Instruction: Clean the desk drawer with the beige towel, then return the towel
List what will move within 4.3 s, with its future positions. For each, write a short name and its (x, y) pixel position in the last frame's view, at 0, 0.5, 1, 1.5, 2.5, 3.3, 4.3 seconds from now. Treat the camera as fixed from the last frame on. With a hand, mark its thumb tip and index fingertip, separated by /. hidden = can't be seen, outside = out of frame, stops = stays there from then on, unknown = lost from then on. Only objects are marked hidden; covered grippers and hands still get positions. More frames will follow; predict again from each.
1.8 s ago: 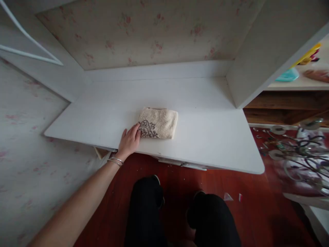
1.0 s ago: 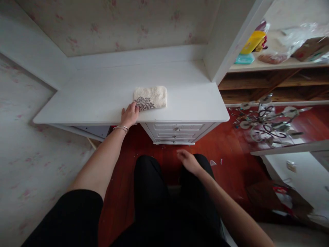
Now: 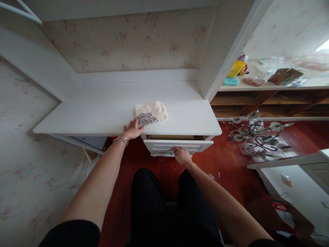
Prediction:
beige patterned towel: (151, 113) (151, 114) (150, 113) (159, 128) (165, 150) (164, 148) (165, 152)
white-fronted wooden drawer: (177, 143) (177, 165) (180, 175) stops
left hand: (144, 126)/(138, 119) (142, 127)/(141, 119) (149, 125)/(148, 119) (156, 140)/(158, 137) (165, 172)/(168, 164) (158, 190)/(159, 196) (156, 198)/(158, 203)
right hand: (175, 151)/(172, 150) (181, 200)/(175, 190) (179, 218)/(176, 206) (179, 222)/(176, 206) (185, 235)/(178, 223) (161, 160)/(160, 150) (155, 156)/(155, 149)

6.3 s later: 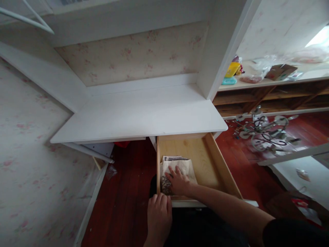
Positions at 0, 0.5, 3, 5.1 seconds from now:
beige patterned towel: (177, 174) (175, 150) (174, 154) (176, 173)
right hand: (168, 189)/(164, 174) (162, 157)/(161, 148) (163, 166)/(161, 157) (169, 190)/(163, 182)

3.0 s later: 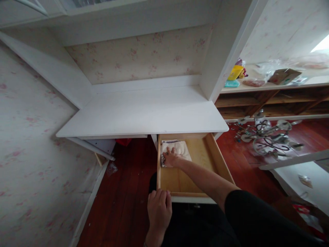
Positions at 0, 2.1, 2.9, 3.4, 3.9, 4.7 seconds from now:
beige patterned towel: (175, 152) (176, 171) (176, 148) (187, 156) (200, 167) (176, 170)
right hand: (164, 163)/(162, 154) (168, 186)/(163, 179) (171, 156)/(164, 148) unknown

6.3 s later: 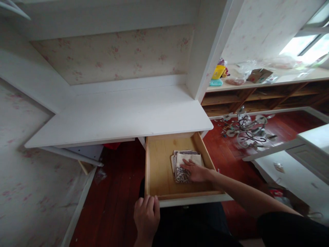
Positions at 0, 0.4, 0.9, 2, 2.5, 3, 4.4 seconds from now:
beige patterned towel: hidden (186, 172) (170, 161) (189, 146) (189, 169) (179, 183) hidden

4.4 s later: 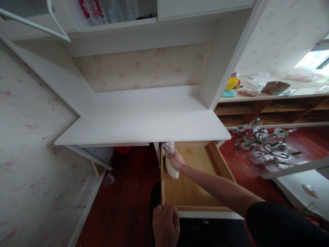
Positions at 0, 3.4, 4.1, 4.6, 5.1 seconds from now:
beige patterned towel: hidden (168, 157) (166, 178) (176, 197) (233, 195)
left hand: (172, 207)/(174, 214) (171, 208)/(174, 216) (154, 220)/(156, 216) (161, 212)/(162, 208) (178, 197)/(178, 194)

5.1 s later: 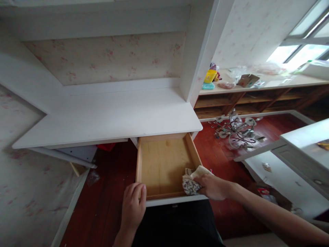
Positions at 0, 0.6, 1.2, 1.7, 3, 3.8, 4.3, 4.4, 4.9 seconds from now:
beige patterned towel: (195, 180) (205, 165) (193, 156) hidden (140, 184) (204, 169) (226, 173) (230, 174) (195, 166)
white-fronted wooden drawer: (169, 169) (169, 169) (169, 169) (169, 169) (169, 169) (166, 162) (167, 156) (167, 153) (165, 143)
left hand: (144, 189)/(145, 186) (149, 188)/(150, 187) (148, 190)/(150, 191) (147, 189)/(149, 191) (120, 210)/(122, 208) (157, 200)/(160, 195) (155, 181)/(159, 176) (155, 174)/(159, 170) (156, 149)/(157, 147)
right hand: (198, 191)/(196, 189) (209, 182)/(195, 167) (189, 163)/(183, 164) unknown

